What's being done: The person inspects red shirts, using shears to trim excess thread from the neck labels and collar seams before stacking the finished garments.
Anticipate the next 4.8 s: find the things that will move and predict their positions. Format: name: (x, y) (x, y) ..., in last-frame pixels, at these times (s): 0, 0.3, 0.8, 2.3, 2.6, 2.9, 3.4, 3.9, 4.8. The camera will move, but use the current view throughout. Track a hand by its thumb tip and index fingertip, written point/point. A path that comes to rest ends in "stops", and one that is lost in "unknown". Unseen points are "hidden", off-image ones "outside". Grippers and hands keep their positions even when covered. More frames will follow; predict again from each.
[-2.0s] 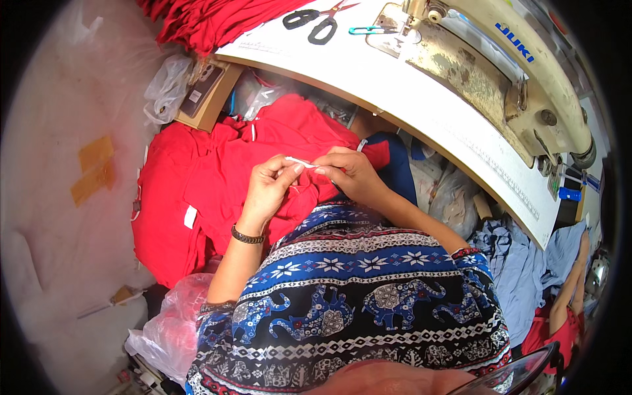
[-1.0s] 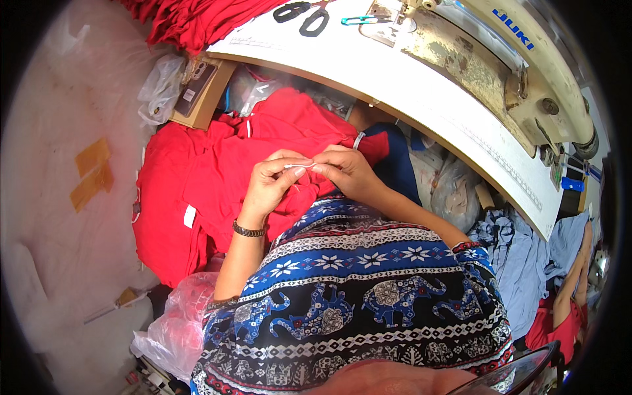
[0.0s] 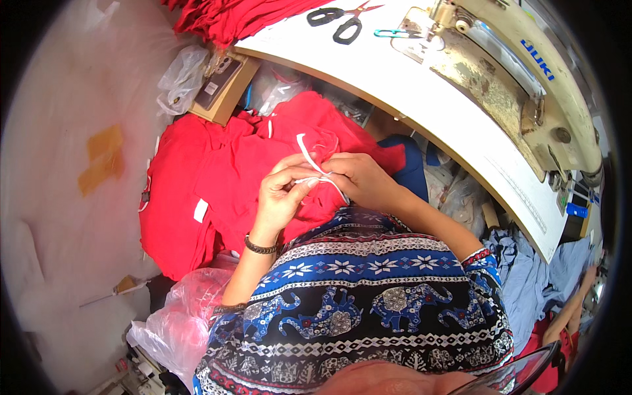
red shirt with white neck tape: (301, 163) (305, 162) (309, 162) (300, 154) (301, 157) (304, 157) (307, 157) (317, 162) (316, 163)
left hand: (316, 185)/(318, 176) (322, 187)/(321, 179) (322, 186)/(319, 179) (332, 165)/(317, 154) (332, 166)/(314, 145) (341, 164)/(326, 144) (341, 157)/(330, 139) (339, 151)/(331, 133) (353, 160)/(345, 146)
right hand: (329, 176)/(327, 173) (335, 179)/(332, 177) (337, 183)/(332, 179) (325, 192)/(317, 129) (325, 183)/(313, 135) (332, 170)/(329, 144) (343, 165)/(345, 153) (353, 163)/(351, 154) (359, 163)/(353, 157)

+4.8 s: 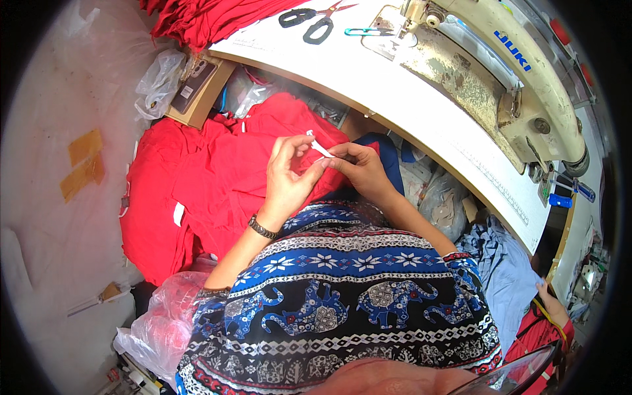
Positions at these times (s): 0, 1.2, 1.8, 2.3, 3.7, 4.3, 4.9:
black-handled shears: (318, 18) (318, 18) (323, 18) (258, 147) (294, 47) (360, 22) (360, 22)
red shirt with white neck tape: (286, 163) (282, 158) (288, 162) (275, 161) (272, 151) (275, 154) (240, 141)
left hand: (323, 159)/(314, 145) (320, 154)/(312, 137) (310, 34)/(303, 19) (236, 169)/(238, 157) (274, 60)/(270, 57) (269, 171)/(269, 150) (149, 141)/(140, 132)
right hand: (329, 162)/(324, 156) (326, 162)/(323, 160) (335, 156)/(329, 155) (326, 151)/(317, 150) (317, 179)/(320, 167) (304, 163)/(306, 154) (298, 55)/(290, 32)

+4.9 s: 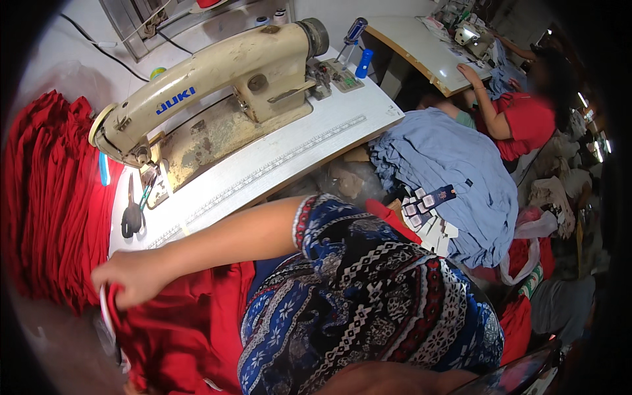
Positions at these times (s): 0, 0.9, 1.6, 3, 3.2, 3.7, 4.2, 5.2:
red shirt with white neck tape: (178, 326) (168, 315) (192, 391) (199, 394) stops
red shirt with white neck tape: hidden (221, 326) (221, 326) (221, 326) (221, 326) (229, 305) (202, 330) (209, 305)
left hand: (141, 374)/(133, 375) outside (244, 370)/(238, 365) outside (202, 339)/(201, 332) (183, 329)/(172, 320) (190, 372)/(185, 372) (213, 310)/(205, 312)
right hand: (120, 294)/(108, 289) (92, 191)/(82, 195) (243, 234)/(228, 227) (227, 243)/(227, 246) (196, 288)/(201, 297) (225, 292)/(215, 286) (212, 272)/(181, 256) (220, 294)/(215, 291)

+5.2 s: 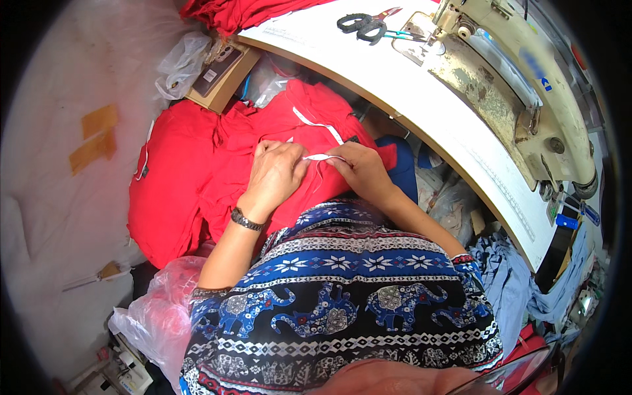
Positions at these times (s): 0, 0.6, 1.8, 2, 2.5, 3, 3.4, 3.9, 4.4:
red shirt with white neck tape: (301, 153) (301, 152) (282, 153) (283, 152) (285, 152) (287, 151) (291, 153) (294, 148) (283, 152)
left hand: (310, 165)/(303, 157) (316, 168)/(320, 160) (304, 160)/(305, 154) (305, 164)/(305, 157) (306, 170)/(304, 162) (303, 168)/(300, 163) (294, 157)/(284, 156) (281, 162)/(260, 163) (333, 157)/(313, 136)
right hand: (331, 164)/(329, 156) (331, 165)/(329, 141) (315, 137)/(315, 132) (316, 155)/(312, 149) (317, 163)/(311, 154) (317, 166)/(310, 155) (328, 161)/(324, 149) (348, 170)/(352, 155) (323, 179)/(323, 124)

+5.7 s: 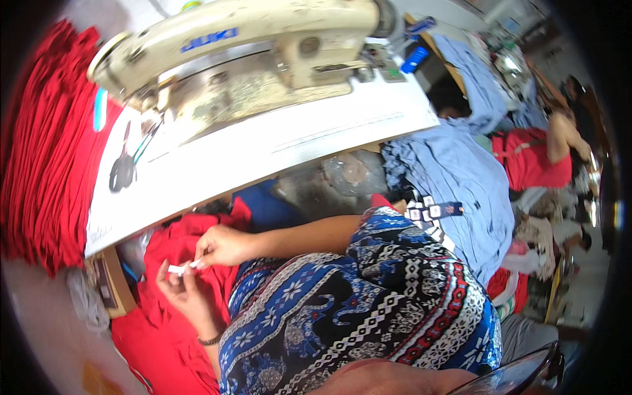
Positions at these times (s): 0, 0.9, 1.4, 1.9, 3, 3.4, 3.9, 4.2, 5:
black-handled shears: (123, 162) (123, 162) (123, 162) (123, 162) (123, 162) (123, 162) (129, 154) (116, 184) (192, 309)
red shirt with white neck tape: (197, 272) (189, 297) (185, 293) (190, 293) (184, 297) (180, 297) (195, 290) (193, 297) (176, 299)
right hand: (201, 265)/(199, 264) (200, 253)/(197, 256) (205, 246)/(201, 250) (206, 247)/(200, 252) (204, 257)/(200, 254) (201, 256)/(197, 257) (205, 245)/(202, 248) (201, 246)/(198, 250) (196, 256)/(195, 262)

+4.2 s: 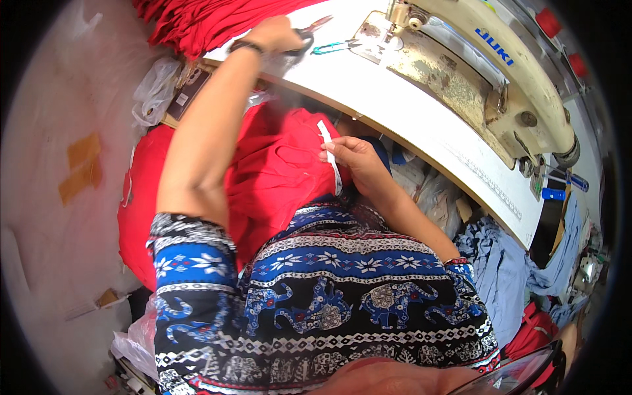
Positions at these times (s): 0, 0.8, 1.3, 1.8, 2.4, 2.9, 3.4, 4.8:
black-handled shears: (303, 36) (273, 180) (275, 185) (279, 186) (249, 112) (322, 22) stops
red shirt with white neck tape: (276, 173) (261, 160) (261, 163) (262, 161) (271, 169) (270, 165) (200, 101) (163, 212)
left hand: (298, 47)/(286, 43) (255, 210)/(249, 196) (258, 210)/(260, 194) (267, 211)/(268, 198) (266, 130)/(265, 130) (319, 160)/(296, 141) (64, 184)/(58, 170) (171, 184)/(171, 185)
right hand: (332, 146)/(324, 146) (320, 149)/(311, 152) (316, 156)/(309, 164) (315, 157)/(310, 162) (321, 163)/(319, 150) (338, 168)/(341, 163) (310, 48)/(313, 6) (393, 174)/(393, 164)

